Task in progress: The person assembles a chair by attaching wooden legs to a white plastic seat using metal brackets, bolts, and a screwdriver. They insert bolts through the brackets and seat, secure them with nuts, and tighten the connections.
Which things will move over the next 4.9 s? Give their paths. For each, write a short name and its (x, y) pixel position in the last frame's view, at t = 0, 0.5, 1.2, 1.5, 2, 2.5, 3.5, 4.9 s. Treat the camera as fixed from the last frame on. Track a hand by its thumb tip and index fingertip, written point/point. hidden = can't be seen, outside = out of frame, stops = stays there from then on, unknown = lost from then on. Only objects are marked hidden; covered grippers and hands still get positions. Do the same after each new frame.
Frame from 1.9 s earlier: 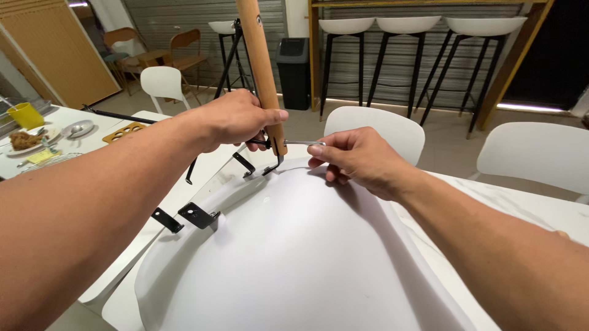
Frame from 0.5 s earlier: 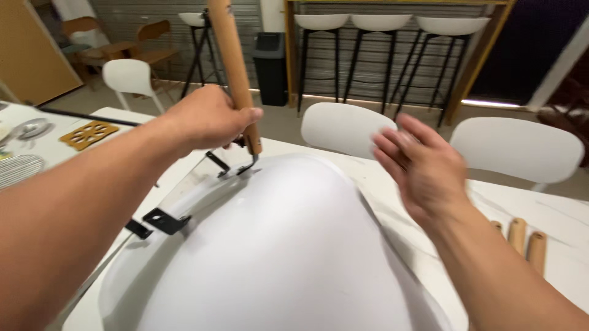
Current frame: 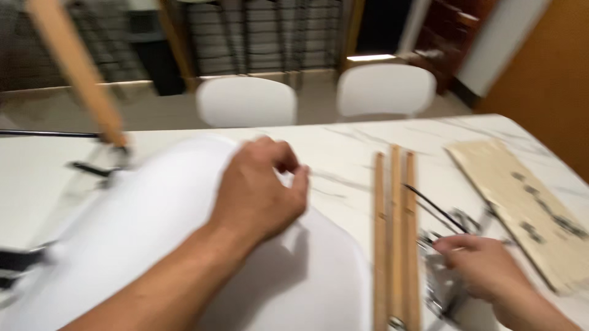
wooden chair leg: (78, 66) (78, 66) (78, 66) (78, 66) (78, 66) (93, 45) outside outside
silver hex key: hidden hidden hidden hidden hidden hidden (140, 67) (166, 107)
silver combination wrench: (429, 262) (427, 261) (435, 241) (400, 161) (75, 31) outside (70, 126) (78, 103)
black metal cross brace: (46, 134) hidden hidden hidden hidden outside outside outside
black metal cross brace: hidden hidden hidden hidden hidden (112, 113) (44, 84) hidden
left hand: (300, 174)/(290, 179) (250, 91)/(236, 65) (425, 204)/(416, 212) (416, 139)/(421, 154) (74, 22)/(97, 24) outside (58, 122)/(69, 127) (78, 67)/(105, 89)
right hand: (437, 246)/(436, 246) (421, 279)/(433, 293) (435, 234)/(436, 249) (406, 160)/(404, 171) (160, 73)/(169, 84) (130, 87)/(131, 92) (103, 96)/(105, 77) (155, 98)/(124, 104)

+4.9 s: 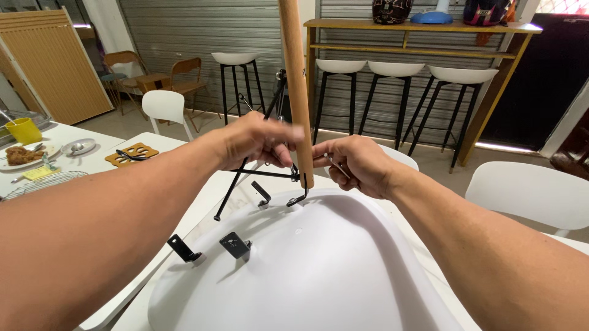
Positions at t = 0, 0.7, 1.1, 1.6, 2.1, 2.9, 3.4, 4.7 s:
silver hex key: (337, 166) (324, 177) (339, 184) (356, 146) (333, 185) (335, 177) stops
silver combination wrench: (286, 152) (285, 140) stops
left hand: (303, 131)/(301, 144) (291, 141)/(291, 144) (291, 143)/(291, 145) (291, 143)/(289, 143) (295, 147)/(290, 145) (295, 147)/(289, 146) (295, 147)/(290, 146) (287, 141)/(286, 146)
right hand: (334, 159)/(307, 157) (328, 174)/(324, 176) (337, 171)/(339, 192) (354, 153)/(351, 152) (338, 167)/(335, 161) (343, 180)/(340, 175) (346, 178)/(342, 176) (352, 168)/(345, 175)

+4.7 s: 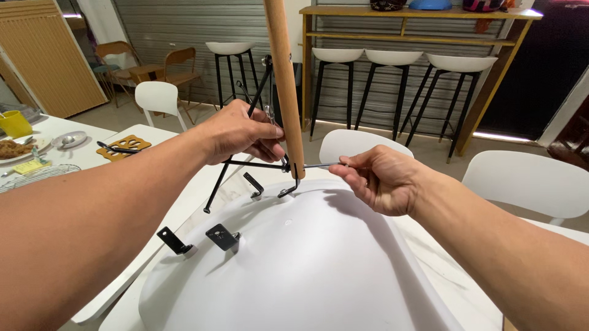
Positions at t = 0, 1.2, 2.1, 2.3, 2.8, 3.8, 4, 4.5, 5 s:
right hand: (346, 159)/(339, 166) (341, 158)/(338, 161) (340, 172)/(333, 154) (340, 168)/(338, 170) (342, 156)/(332, 139) (339, 151)/(337, 161) (337, 168)/(331, 157) (334, 166)/(338, 173) (347, 155)/(344, 142)

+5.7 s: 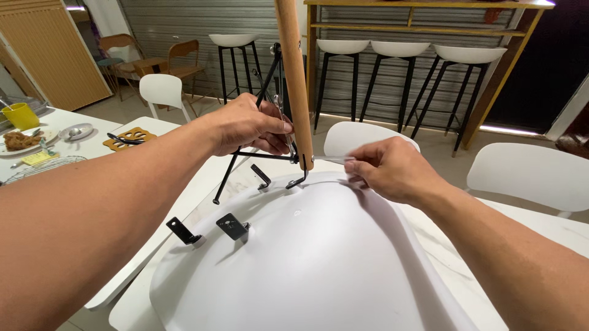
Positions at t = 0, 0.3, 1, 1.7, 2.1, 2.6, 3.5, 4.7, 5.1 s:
right hand: (345, 165)/(346, 158) (348, 160)/(344, 159) (348, 153)/(350, 153) (351, 162)/(343, 162) (356, 169)/(341, 148) (343, 163)/(343, 169) (346, 165)/(345, 170) (329, 148)/(308, 148) (314, 150)/(302, 166)

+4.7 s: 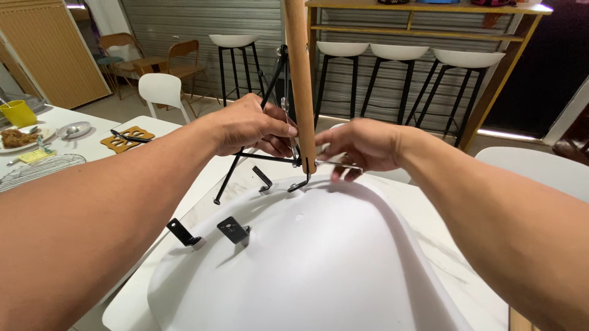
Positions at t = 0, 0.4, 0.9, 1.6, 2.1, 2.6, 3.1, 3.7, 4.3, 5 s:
wooden chair leg: (301, 78) (300, 78) (302, 76) (301, 78) (305, 79) (322, 85) (350, 84) (361, 107) (357, 108) (348, 78)
silver hex key: (340, 165) (340, 168) (344, 167) (344, 167) (349, 169) (354, 165) (372, 167) (381, 167) (377, 166) (368, 169)
silver combination wrench: (290, 128) (290, 129) (285, 130) (255, 113) (185, 180) (141, 223) (142, 244) (130, 249) hidden hidden
small metal nut: hidden hidden hidden hidden (123, 219) (123, 219) (123, 219) (117, 214) (107, 205) (140, 213)
black metal cross brace: (239, 154) (239, 156) (242, 156) (242, 155) (244, 158) (257, 152) (289, 154) (309, 156) (303, 154) (286, 158)
black metal cross brace: hidden hidden hidden (288, 117) (288, 119) (296, 120) (303, 121) (309, 118) (306, 119) (303, 127)
left hand: (293, 131)/(295, 133) (292, 132)/(294, 134) (288, 117)/(295, 124) (254, 93)/(251, 94) (67, 143)/(79, 145) (139, 229)/(130, 236) (133, 234)/(132, 239) (125, 222)/(131, 223) (108, 205)/(124, 206) (155, 183)/(164, 188)
right hand: (329, 148)/(308, 148) (314, 150)/(302, 166) (308, 150)/(301, 162) (307, 154)/(300, 156) (309, 153)/(303, 158) (312, 143)/(310, 153) (328, 142)/(329, 153) (336, 145)/(340, 155) (331, 142)/(336, 156) (317, 146)/(319, 168)

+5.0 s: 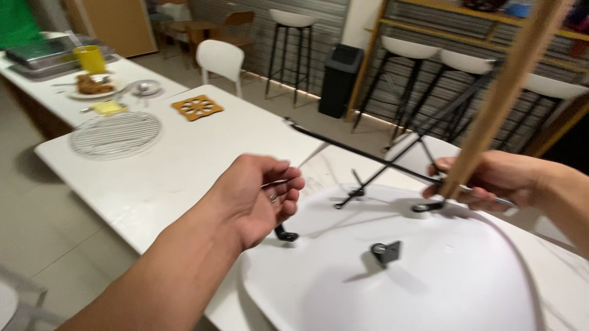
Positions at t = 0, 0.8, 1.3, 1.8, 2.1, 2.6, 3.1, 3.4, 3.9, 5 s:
wooden chair leg: (502, 97) (481, 90) (477, 87) (482, 85) (480, 84) (479, 83) (482, 79) (485, 77) (465, 73) (426, 88)
silver hex key: (495, 200) (489, 205) (485, 206) (488, 206) (488, 201) (485, 197) (488, 200) (520, 231) (570, 280) (505, 321)
black metal cross brace: (388, 164) (375, 157) (369, 165) (371, 163) (370, 169) (375, 175) (384, 187) (383, 184) (369, 168) (344, 154)
black metal cross brace: (420, 136) (413, 126) (403, 154) (393, 143) (389, 139) (397, 157) (403, 173) (403, 168) (392, 152) (374, 147)
left hand: (282, 166)/(289, 173) (430, 82)/(423, 98) (406, 141)/(409, 151) (392, 128)/(399, 139) (392, 132)/(399, 145) (408, 136)/(397, 141) (510, 109)/(465, 94) (495, 115)/(457, 116) (478, 105)/(453, 105) (467, 92)/(417, 82)
right hand: (433, 160)/(426, 183) (433, 165)/(433, 183) (431, 162)/(432, 180) (435, 162)/(428, 179) (439, 165)/(428, 177) (442, 168)/(434, 179) (447, 184)/(442, 185) (454, 186)/(452, 192) (568, 263)/(545, 269) outside/(509, 322)

